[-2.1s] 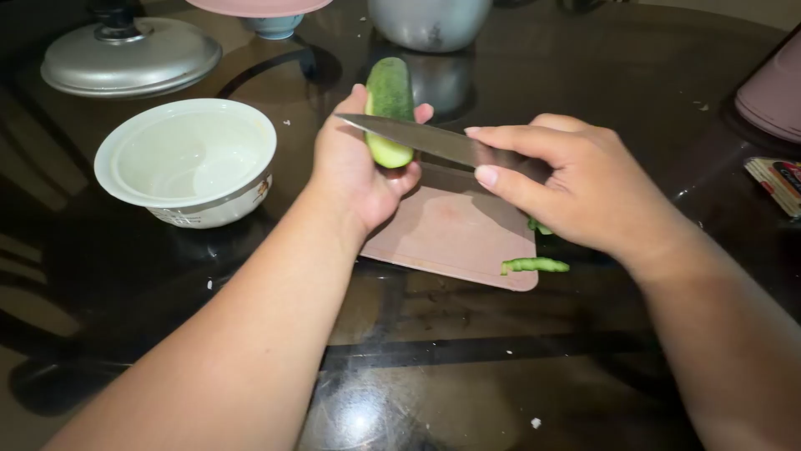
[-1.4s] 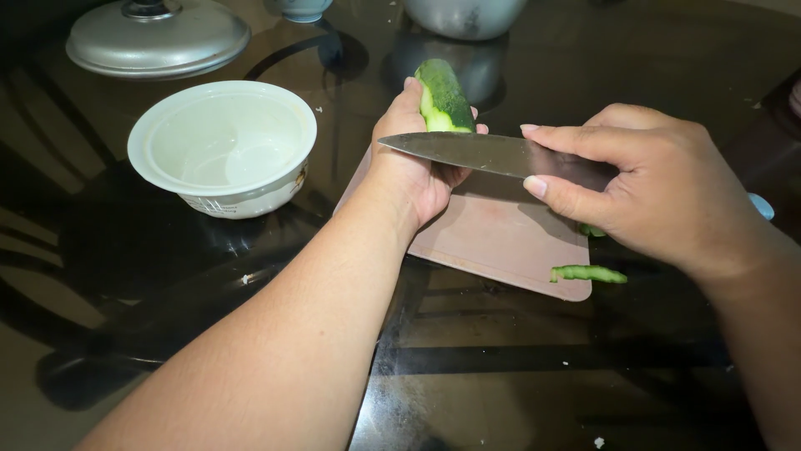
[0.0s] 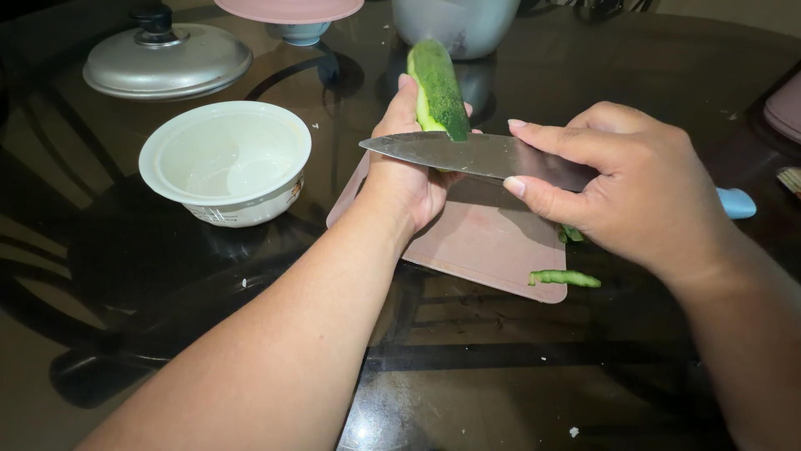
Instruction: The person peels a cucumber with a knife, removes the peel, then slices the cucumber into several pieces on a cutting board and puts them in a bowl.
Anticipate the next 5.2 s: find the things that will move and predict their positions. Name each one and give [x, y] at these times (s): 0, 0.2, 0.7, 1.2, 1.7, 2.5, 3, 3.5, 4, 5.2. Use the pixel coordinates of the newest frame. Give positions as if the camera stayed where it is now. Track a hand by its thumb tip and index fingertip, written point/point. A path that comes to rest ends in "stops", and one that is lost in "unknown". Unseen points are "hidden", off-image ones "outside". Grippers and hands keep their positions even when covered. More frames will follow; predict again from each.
green cucumber: [439, 100] [453, 102] [457, 99] [469, 98] [477, 100] [494, 114] [516, 126] [467, 120] [471, 118] [480, 137]
kitchen knife with blue handle: [519, 159] [513, 161] [525, 153] [521, 154] [523, 145] [563, 114] [570, 97] [544, 134] [532, 141] [542, 123]
left hand: [400, 78]/[450, 91] [415, 74]/[466, 90] [410, 71]/[472, 87] [430, 70]/[477, 82] [443, 69]/[488, 87] [473, 84]/[501, 90] [492, 96]/[517, 102] [437, 65]/[495, 90] [432, 62]/[469, 84] [453, 81]/[483, 86]
right hand: [519, 190]/[517, 128] [520, 193]/[512, 132] [528, 186]/[525, 125] [527, 185]/[522, 129] [529, 179]/[526, 118] [555, 146]/[569, 84] [571, 130]/[591, 71] [542, 168]/[546, 105] [531, 174]/[533, 113] [537, 156]/[545, 90]

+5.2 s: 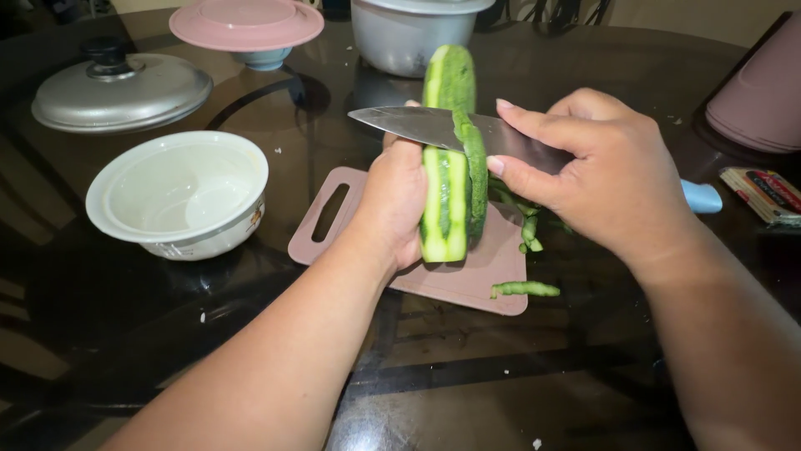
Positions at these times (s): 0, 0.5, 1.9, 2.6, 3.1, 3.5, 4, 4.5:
green cucumber: [448, 155] [448, 157] [477, 165] [451, 168] [458, 172] [459, 175] [460, 181] [464, 182]
kitchen knife with blue handle: [503, 142] [505, 150] [538, 110] [507, 150] [514, 134] [517, 126] [515, 117] [527, 110]
left hand: [417, 104]/[448, 107] [412, 96]/[458, 125] [449, 113]/[475, 137] [414, 98]/[456, 127] [433, 109]/[471, 135] [433, 105]/[459, 127] [441, 107]/[464, 125] [448, 102]/[470, 132]
right hand: [501, 173]/[503, 110] [501, 182]/[500, 123] [538, 143]/[552, 91] [505, 180]/[507, 118] [511, 167]/[517, 103] [508, 157]/[519, 97] [508, 148]/[519, 90] [520, 138]/[532, 88]

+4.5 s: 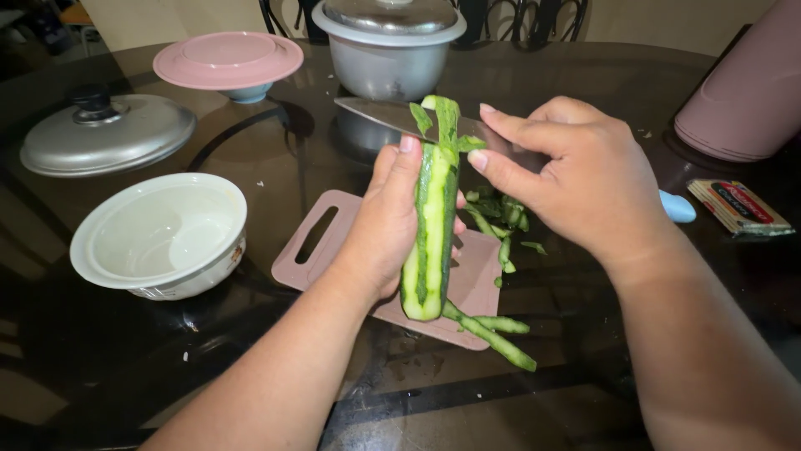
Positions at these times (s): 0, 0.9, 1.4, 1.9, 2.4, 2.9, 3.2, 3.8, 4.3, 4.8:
green cucumber: [431, 208] [417, 199] [514, 192] [562, 214] [577, 220] [447, 167] [395, 169] [361, 162] [377, 171] [379, 170]
kitchen knife with blue handle: [484, 138] [525, 136] [567, 160] [601, 169] [603, 175] [558, 139] [498, 133] [446, 218] [447, 226] [444, 226]
left hand: [408, 135]/[435, 158] [383, 124]/[413, 145] [489, 245]/[500, 143] [525, 261]/[547, 176] [539, 261]/[576, 194] [452, 85]/[461, 117] [371, 119]/[405, 128] [326, 149]/[366, 140] [341, 156]/[386, 156] [346, 157]/[382, 154]
right hand: [479, 165]/[488, 116] [510, 162]/[538, 114] [561, 185]/[562, 133] [591, 192]/[595, 138] [598, 194]/[599, 147] [561, 168]/[573, 140] [500, 161]/[498, 127] [447, 242]/[445, 198] [451, 251]/[448, 201] [447, 251]/[445, 202]

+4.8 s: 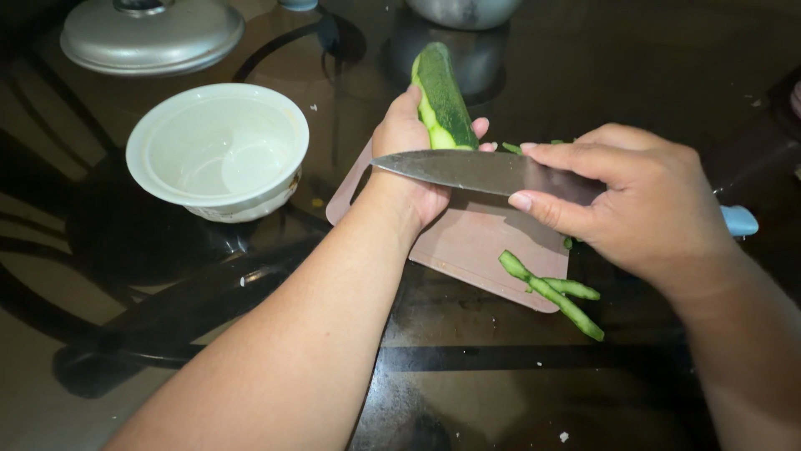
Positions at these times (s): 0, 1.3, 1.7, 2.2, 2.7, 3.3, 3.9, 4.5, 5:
green cucumber: [444, 105] [453, 104] [459, 106] [477, 104] [459, 92] [464, 94] [471, 97] [501, 107] [518, 110]
kitchen knife with blue handle: [523, 175] [532, 168] [528, 169] [525, 152] [538, 172] [540, 165] [534, 158] [542, 137] [568, 114]
left hand: [413, 84]/[448, 88] [421, 86]/[454, 89] [421, 86]/[464, 94] [443, 84]/[488, 92] [422, 74]/[468, 86] [427, 76]/[474, 84] [434, 78]/[480, 87] [475, 88]/[509, 74] [487, 94]/[515, 100]
right hand: [521, 204]/[530, 148] [529, 196]/[539, 143] [525, 198]/[535, 142] [526, 183]/[539, 130] [540, 200]/[545, 152] [542, 192]/[549, 141] [532, 182]/[545, 131] [539, 165]/[557, 115] [556, 141]/[581, 96]

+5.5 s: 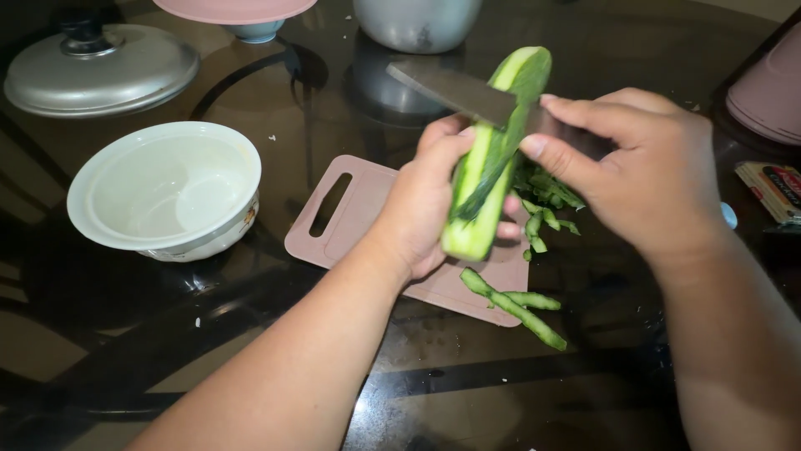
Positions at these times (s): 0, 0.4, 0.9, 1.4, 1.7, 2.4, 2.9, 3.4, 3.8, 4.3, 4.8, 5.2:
green cucumber: [496, 155] [464, 180] [460, 181] [469, 158] [476, 157] [457, 182] [459, 182] [456, 180] [470, 193] [460, 180] [460, 176] [478, 190]
kitchen knife with blue handle: [534, 120] [502, 155] [540, 130] [514, 134] [528, 138] [547, 138] [513, 160] [520, 154] [516, 144] [512, 153] [524, 148] [520, 135]
left hand: [467, 132]/[483, 115] [432, 104]/[481, 131] [423, 103]/[475, 135] [429, 103]/[446, 110] [428, 105]/[452, 113] [428, 109]/[461, 123] [430, 110]/[463, 91] [422, 105]/[455, 88] [442, 116]/[478, 123] [421, 105]/[449, 88] [427, 104]/[445, 87] [451, 118]/[467, 108]
right hand: [527, 142]/[550, 95] [500, 187]/[514, 125] [537, 161]/[560, 110] [496, 178]/[517, 171] [506, 163]/[511, 167] [541, 160]/[543, 136] [508, 189]/[515, 133] [512, 184]/[521, 129] [505, 174]/[520, 117] [507, 181]/[515, 126] [516, 176]/[528, 122] [511, 166]/[529, 110]

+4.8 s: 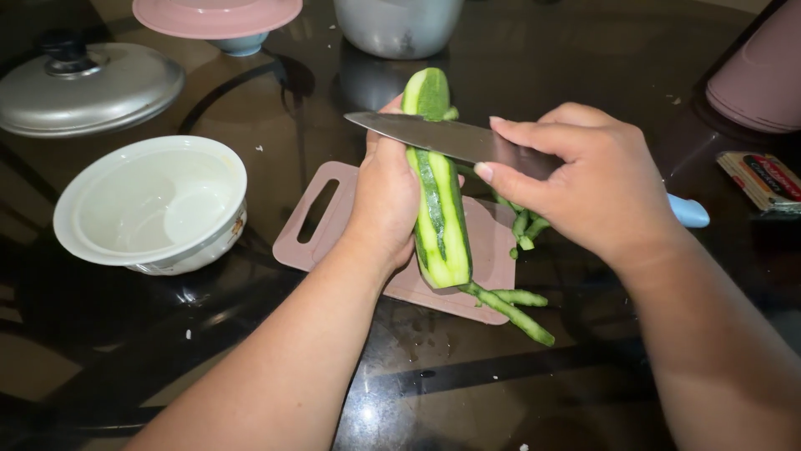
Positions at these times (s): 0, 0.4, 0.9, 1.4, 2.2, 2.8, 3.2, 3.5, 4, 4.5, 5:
green cucumber: [436, 180] [455, 194] [441, 188] [442, 188] [449, 192] [448, 201] [445, 192] stops
kitchen knife with blue handle: [494, 150] [489, 138] [487, 152] [492, 148] [501, 133] [511, 124] [549, 112] [530, 125] [506, 150] [514, 145] [562, 117]
left hand: [398, 111]/[416, 94] [422, 124]/[439, 113] [404, 117]/[420, 102] [405, 113]/[423, 102] [412, 122]/[435, 119] [421, 120]/[449, 106] [417, 122]/[444, 105] [413, 119]/[436, 105] [416, 125]/[425, 109] [414, 125]/[438, 127] [416, 121]/[432, 111]
right hand: [488, 177]/[497, 125] [483, 168]/[497, 113] [482, 181]/[488, 128] [485, 173]/[494, 119] [492, 162]/[506, 113] [504, 149]/[517, 106] [538, 134]/[558, 99] [524, 154]/[540, 114] [500, 176]/[508, 130] [503, 170]/[517, 124] [549, 147]/[579, 102]

